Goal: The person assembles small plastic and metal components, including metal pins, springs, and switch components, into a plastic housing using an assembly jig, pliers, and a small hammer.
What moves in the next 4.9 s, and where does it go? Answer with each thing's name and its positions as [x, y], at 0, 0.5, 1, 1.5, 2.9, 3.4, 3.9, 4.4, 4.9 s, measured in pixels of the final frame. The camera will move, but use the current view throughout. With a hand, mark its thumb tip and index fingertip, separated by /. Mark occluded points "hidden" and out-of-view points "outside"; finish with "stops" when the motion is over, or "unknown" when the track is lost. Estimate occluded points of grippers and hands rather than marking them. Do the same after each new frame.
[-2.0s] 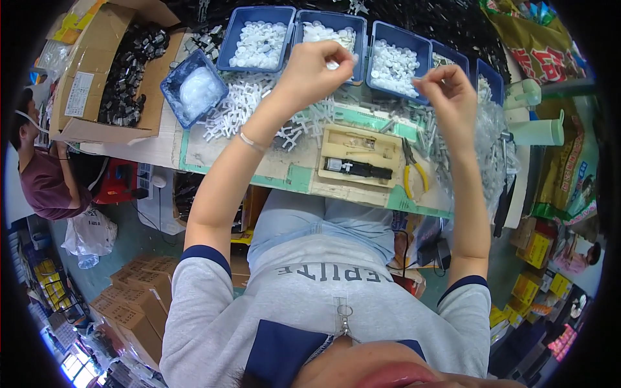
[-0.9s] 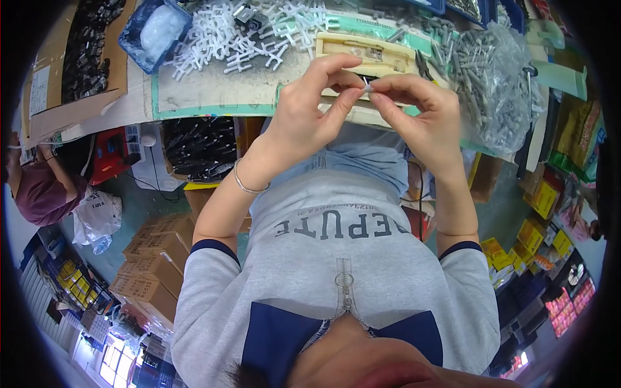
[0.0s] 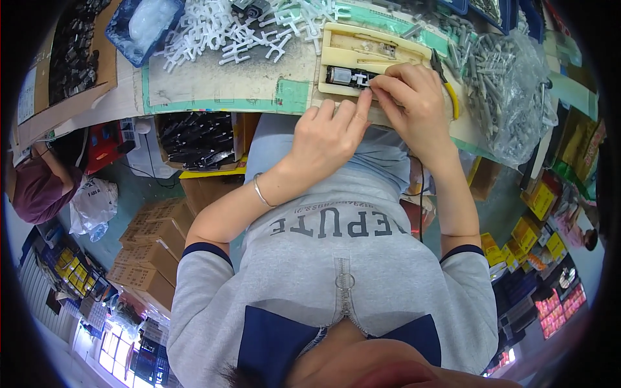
round white plastic wheel: hidden hidden hidden hidden hidden [391, 24] [381, 53] [372, 84] [362, 80]
small metal pin: hidden hidden hidden hidden hidden [404, 32] [390, 63] [377, 86] hidden
left hand: [361, 124]/[367, 94] [368, 124]/[366, 92] [370, 121]/[367, 88] [356, 95]/[350, 75] outside [364, 22]/[379, 11] [357, 46]/[379, 40] [369, 89]/[363, 32] [360, 104]/[362, 84]
right hand: [378, 92]/[378, 84] [379, 91]/[379, 85] [378, 90]/[380, 84] [382, 94]/[382, 82] outside [411, 42]/[447, 65] [392, 70]/[420, 93] [383, 97]/[389, 86] [391, 87]/[396, 83]

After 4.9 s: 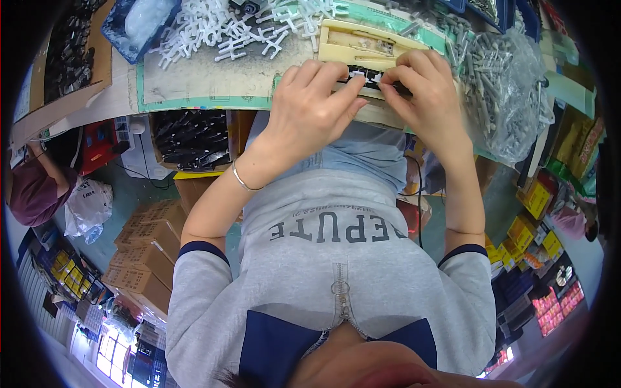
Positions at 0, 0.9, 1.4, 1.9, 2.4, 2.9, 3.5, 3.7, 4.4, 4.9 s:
white forked plastic rod: hidden hidden hidden [282, 35] [283, 44] [284, 48] [166, 37] [132, 24] [187, 12] [249, 11]
gray plastic tube: hidden hidden hidden hidden hidden [461, 60] [462, 53] [463, 51] [464, 42] [368, 27]
left hand: [357, 101]/[359, 81] [363, 114]/[371, 92] [270, 64]/[278, 46] [271, 48]/[274, 35] [270, 51]/[273, 40] [270, 56]/[274, 43] [161, 55]/[157, 42] [125, 38]/[124, 26] [162, 13]/[164, 7] [227, 9]/outside
right hand: [388, 84]/[393, 80] [389, 91]/[386, 76] [461, 55]/[459, 40] [425, 36]/[425, 29] [471, 69]/[473, 61] [447, 51]/[449, 51] [437, 43]/[436, 33] [442, 47]/[441, 36] [463, 49]/[471, 37] [382, 59]/[391, 25]

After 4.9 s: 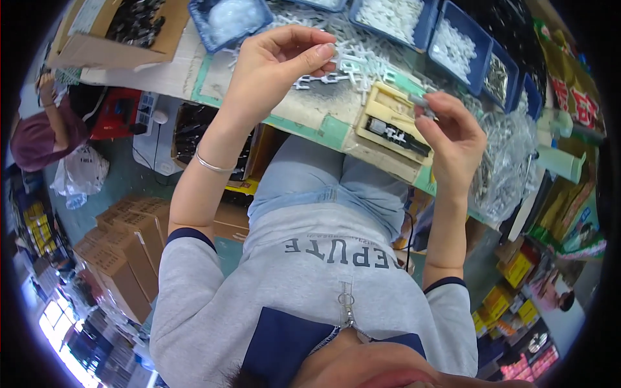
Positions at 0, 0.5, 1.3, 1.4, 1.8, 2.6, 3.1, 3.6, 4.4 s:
black plastic cover: hidden hidden hidden hidden hidden hidden outside [442, 54] [411, 142]
white forked plastic rod: [340, 58] [389, 93] [409, 137] [407, 137] [399, 135] [398, 136] [398, 136] [398, 136] hidden
gray plastic tube: [419, 101] [422, 105] [431, 151] [424, 149] [420, 145] [421, 147] [421, 147] [421, 147] hidden
left hand: [327, 50]/[333, 41] [372, 81]/[375, 71] [383, 147]/[395, 136] [382, 144]/[393, 134] [382, 146]/[393, 136] outside outside [397, 83]/[398, 83] [388, 145]/[399, 135]
right hand: [416, 124]/[429, 100] [405, 123]/[415, 102] [426, 167]/[435, 156] [419, 165]/[427, 154] [420, 160]/[427, 148] [431, 157]/[448, 146] [438, 156]/[445, 152] [429, 99]/[420, 71] [528, 169]/[531, 161]

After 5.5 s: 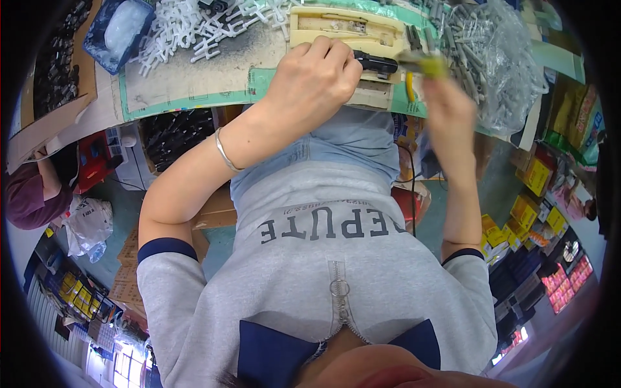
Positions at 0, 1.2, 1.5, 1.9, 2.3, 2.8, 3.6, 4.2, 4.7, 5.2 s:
small hammer with yellow tip: [434, 78] [380, 39] [390, 43] [315, 43] [547, 71] [529, 90] [529, 90] [529, 90] hidden hidden
yellow-handled pliers: [413, 54] [413, 54] [413, 54] [413, 54] [413, 54] [413, 54] [380, 73] [401, 75] [420, 58] [420, 58]
black plastic housing: [369, 64] [369, 64] [369, 64] [369, 64] [369, 64] [363, 50] [329, 45] [264, 134] [230, 187] [238, 181]
black plastic cover: [369, 61] [369, 61] [369, 61] [369, 61] [369, 61] [361, 48] [329, 42] [264, 133] [229, 188] [238, 181]
left hand: [331, 74]/[344, 59] [340, 107]/[338, 105] [341, 109]/[340, 106] [338, 112]/[342, 105] [340, 100]/[354, 78] [350, 62]/[352, 26] [340, 48]/[336, 21] [270, 137]/[289, 125] [234, 191]/[234, 186] [239, 185]/[234, 180]
right hand: [424, 76]/[419, 60] [367, 50]/[368, 46] [375, 49]/[369, 40] [313, 41]/[317, 32] [545, 65]/[548, 67] [440, 84]/[453, 72] [376, 107]/[383, 113] [390, 102]/[394, 110] [430, 2]/outside unknown

